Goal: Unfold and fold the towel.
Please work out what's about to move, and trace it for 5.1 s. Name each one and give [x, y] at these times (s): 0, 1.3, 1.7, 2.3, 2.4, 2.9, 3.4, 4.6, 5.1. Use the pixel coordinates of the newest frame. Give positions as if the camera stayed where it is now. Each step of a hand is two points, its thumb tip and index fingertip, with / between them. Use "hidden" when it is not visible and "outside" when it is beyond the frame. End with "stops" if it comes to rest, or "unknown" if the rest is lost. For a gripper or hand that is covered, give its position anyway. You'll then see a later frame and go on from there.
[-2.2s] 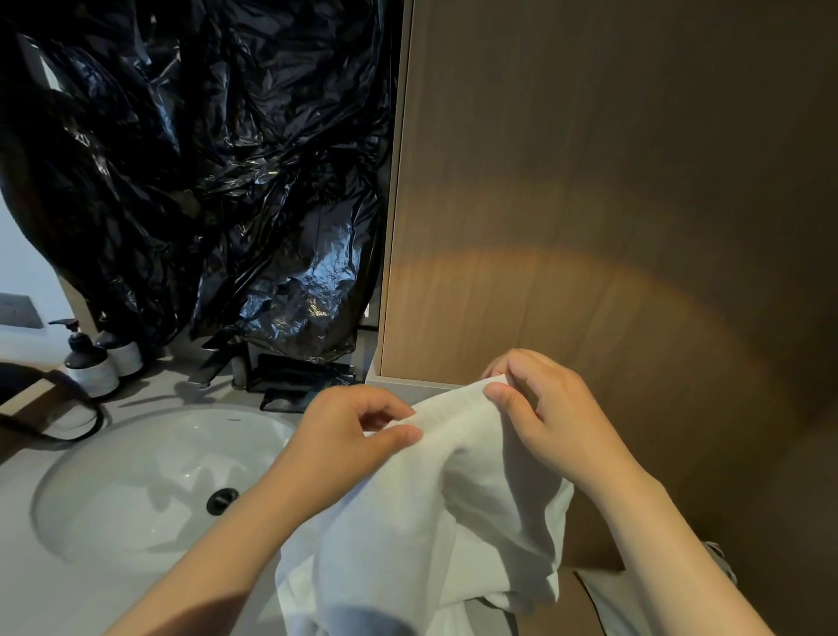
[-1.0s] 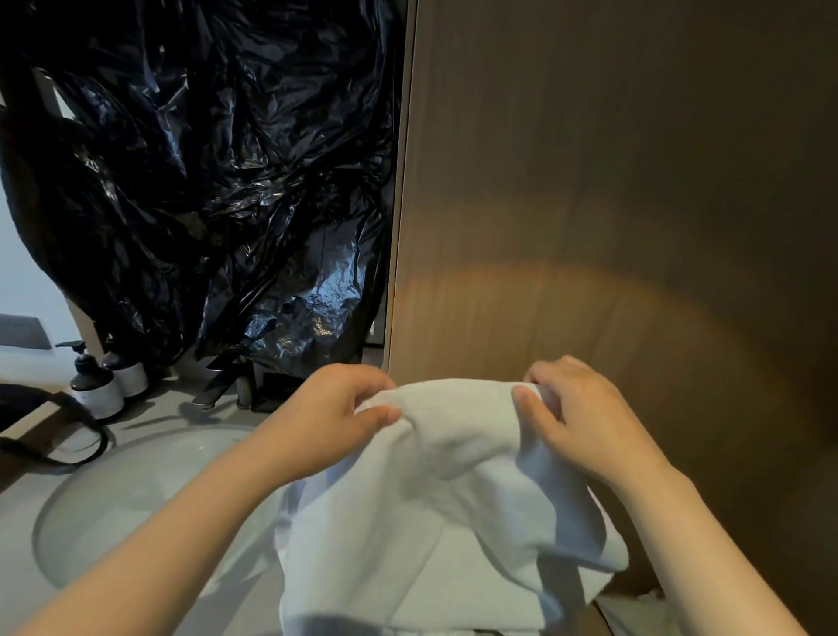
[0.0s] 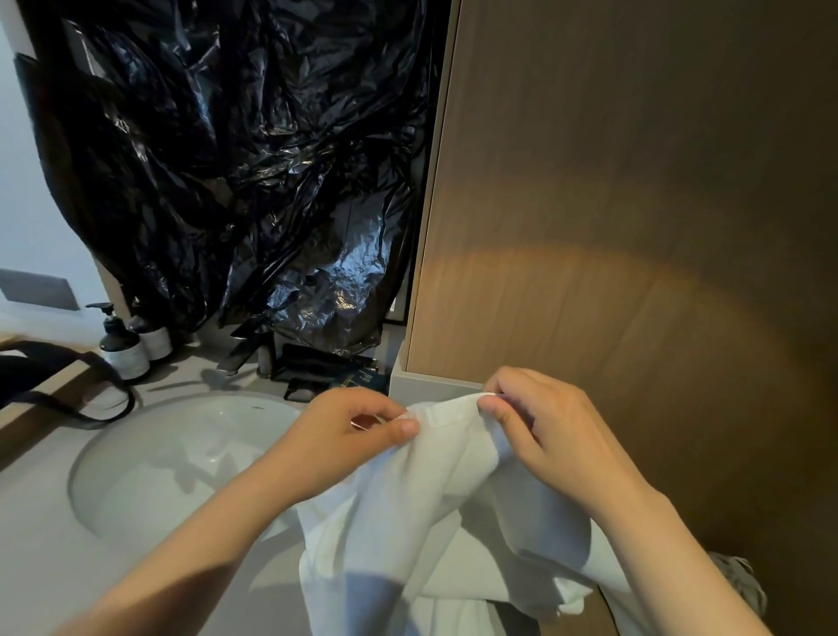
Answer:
white towel: [445, 511] [469, 534] [453, 528] [470, 515] [469, 516] [466, 517] [465, 464] [502, 451] [533, 442]
left hand: [420, 424]/[417, 429] [444, 472]/[459, 433] [399, 441]/[408, 442] [412, 479]/[399, 423] [416, 490]/[394, 442] [376, 478]/[371, 481] [344, 307]/[343, 292] [434, 360]/[432, 348] [462, 387]/[465, 380]
right hand: [483, 397]/[490, 415] [489, 404]/[492, 421] [488, 408]/[496, 428] [506, 383]/[511, 404] [507, 380]/[511, 401] [502, 382]/[508, 400] [526, 363]/[528, 379] [489, 293]/[494, 313] [558, 227]/[554, 253]

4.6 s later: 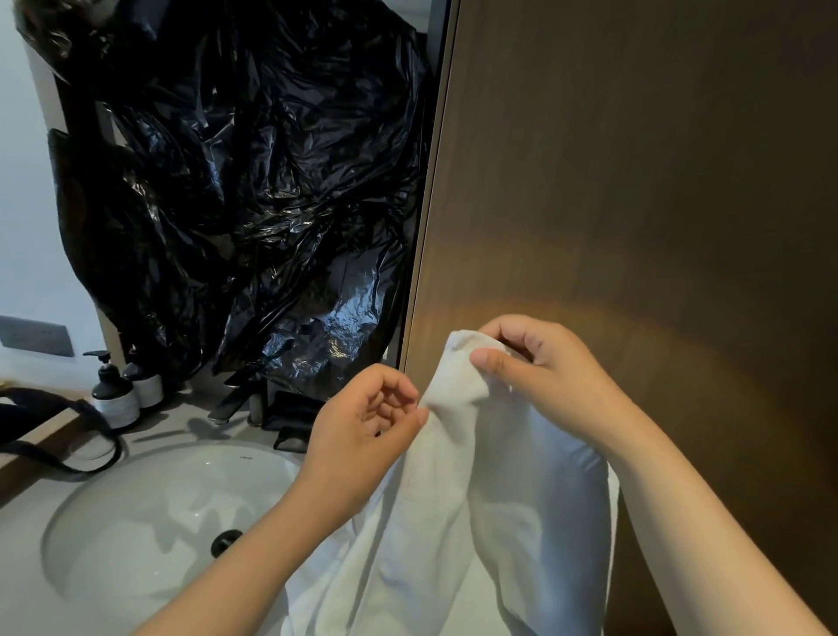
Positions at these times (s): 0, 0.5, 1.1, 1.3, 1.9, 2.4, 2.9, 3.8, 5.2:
white towel: [484, 505] [515, 496] [611, 462] [663, 490] [653, 519] [619, 508] [641, 507] [619, 485] [602, 377]
left hand: [421, 413]/[418, 403] [447, 440]/[451, 432] [514, 417]/[511, 415] [510, 411]/[508, 425] [510, 446]/[533, 471] [446, 454]/[452, 416] [446, 416]/[454, 382] [439, 431]/[414, 443] [434, 168]/[444, 157]
right hand: [471, 351]/[475, 369] [530, 294]/[527, 317] [736, 204]/[717, 224] [777, 224]/[759, 241] [795, 270]/[775, 283] [803, 282]/[783, 298] outside/[816, 291] [773, 273]/[755, 287] outside

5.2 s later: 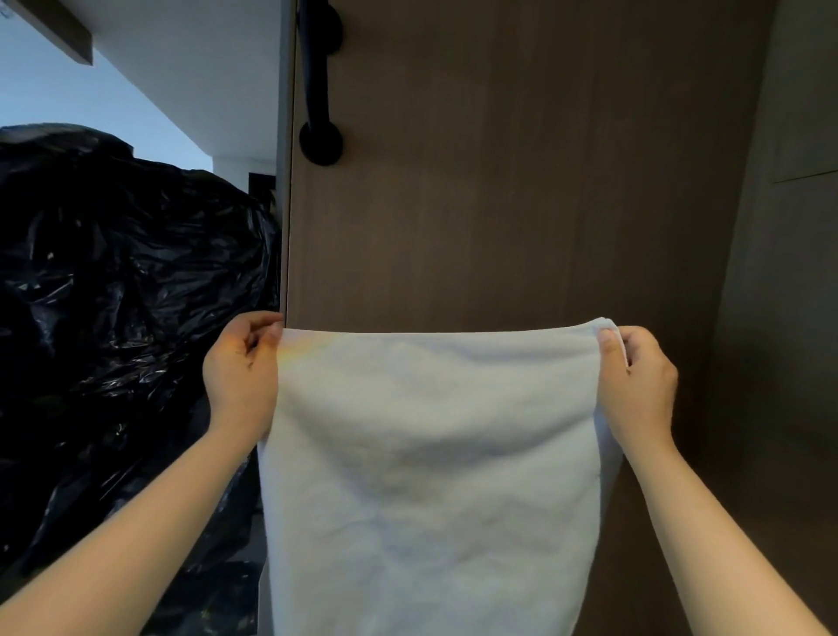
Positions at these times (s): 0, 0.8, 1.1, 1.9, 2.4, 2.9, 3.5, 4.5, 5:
white towel: [435, 485] [429, 486] [437, 490] [470, 543] [442, 592] [422, 601] [413, 587] [413, 494] [419, 446]
left hand: [271, 326]/[280, 317] [302, 346]/[286, 370] [314, 341]/[312, 361] [364, 385]/[362, 408] [408, 448]/[416, 443] [374, 464]/[391, 446] [393, 473]/[395, 443] [339, 360]/[342, 336] [344, 301]/[345, 277]
right hand: [607, 328]/[596, 345] [584, 333]/[577, 360] [576, 339]/[575, 361] [563, 388]/[558, 410] [455, 437]/[454, 458] [416, 462]/[406, 436] [397, 441]/[416, 451] [477, 359]/[500, 374] [481, 296]/[499, 263]

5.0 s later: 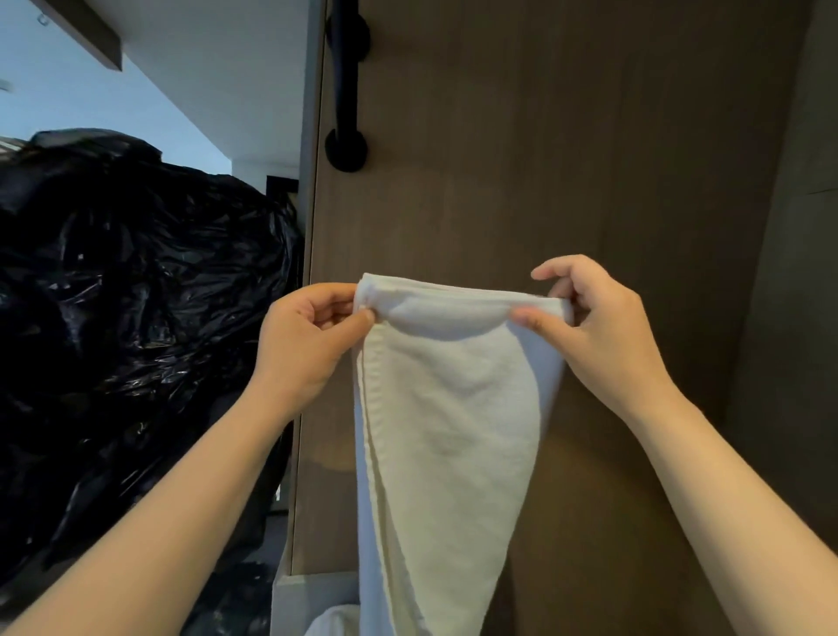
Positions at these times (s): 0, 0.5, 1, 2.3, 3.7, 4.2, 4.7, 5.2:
white towel: [445, 459] [434, 502] [381, 588] [357, 568] outside outside outside outside
left hand: [371, 310]/[373, 286] [348, 352]/[348, 348] [336, 464]/[324, 506] [322, 505]/[308, 483] outside outside outside outside
right hand: [511, 308]/[530, 275] [491, 332]/[501, 321] [424, 440]/[437, 441] [368, 409]/[401, 431] outside outside outside outside

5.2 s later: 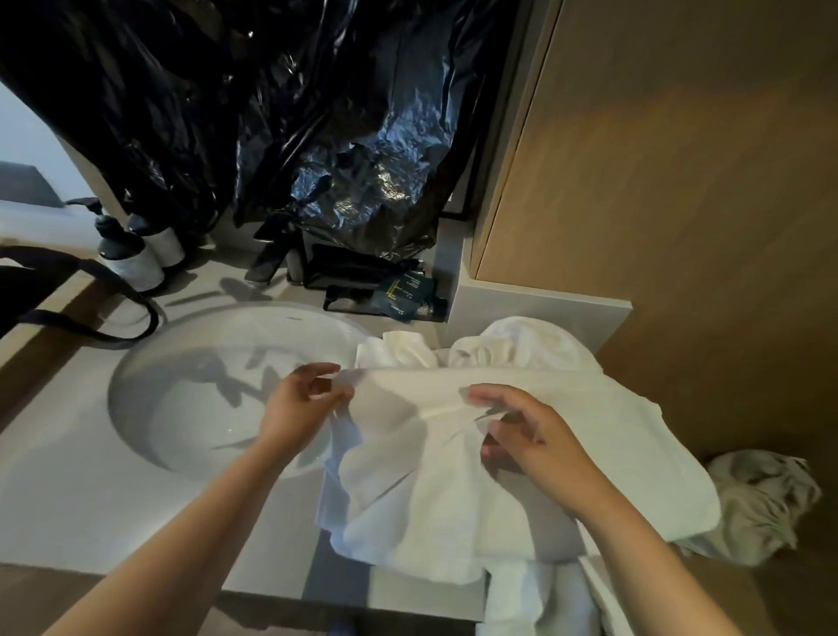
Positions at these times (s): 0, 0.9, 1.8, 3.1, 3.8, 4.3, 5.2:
white towel: [498, 472] [478, 466] [496, 474] [484, 473] [487, 469] [488, 463] [497, 459]
left hand: [352, 393]/[340, 371] [351, 489]/[349, 453] [343, 480]/[358, 459] [323, 504]/[330, 524] [311, 520]/[319, 507] [328, 472]/[327, 493] [336, 411]/[349, 426]
right hand: [487, 420]/[468, 394] [443, 422]/[428, 418] [458, 450]/[444, 443] [418, 465]/[391, 453] [405, 444]/[389, 434] [411, 415]/[408, 382] [418, 374]/[423, 392]

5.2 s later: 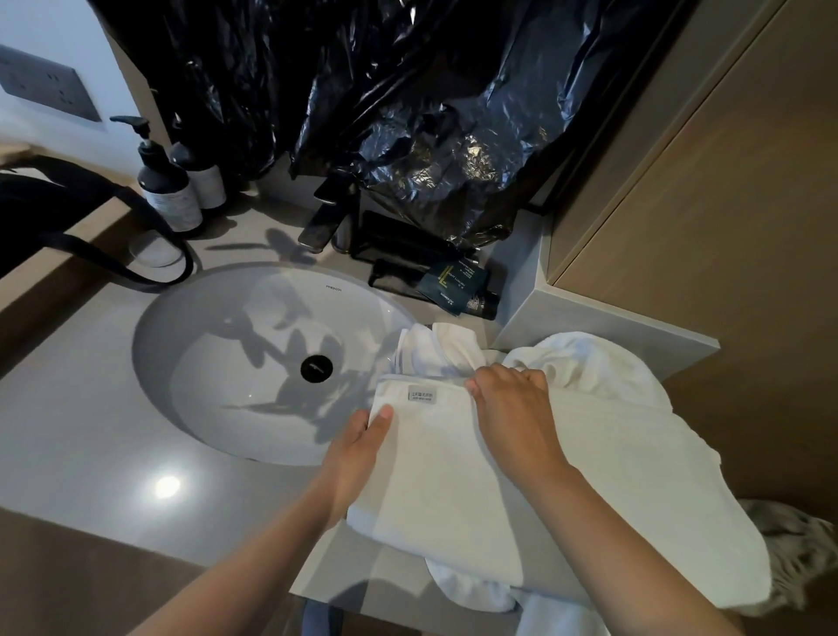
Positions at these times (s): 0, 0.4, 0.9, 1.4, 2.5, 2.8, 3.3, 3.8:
white towel: [557, 492] [555, 493] [555, 488] [767, 448] outside outside hidden hidden
left hand: [383, 405]/[391, 422] [384, 405]/[387, 414] [442, 353]/[446, 349] outside unknown
right hand: [477, 380]/[478, 401] [505, 403]/[515, 382] [529, 392]/[543, 387] outside unknown

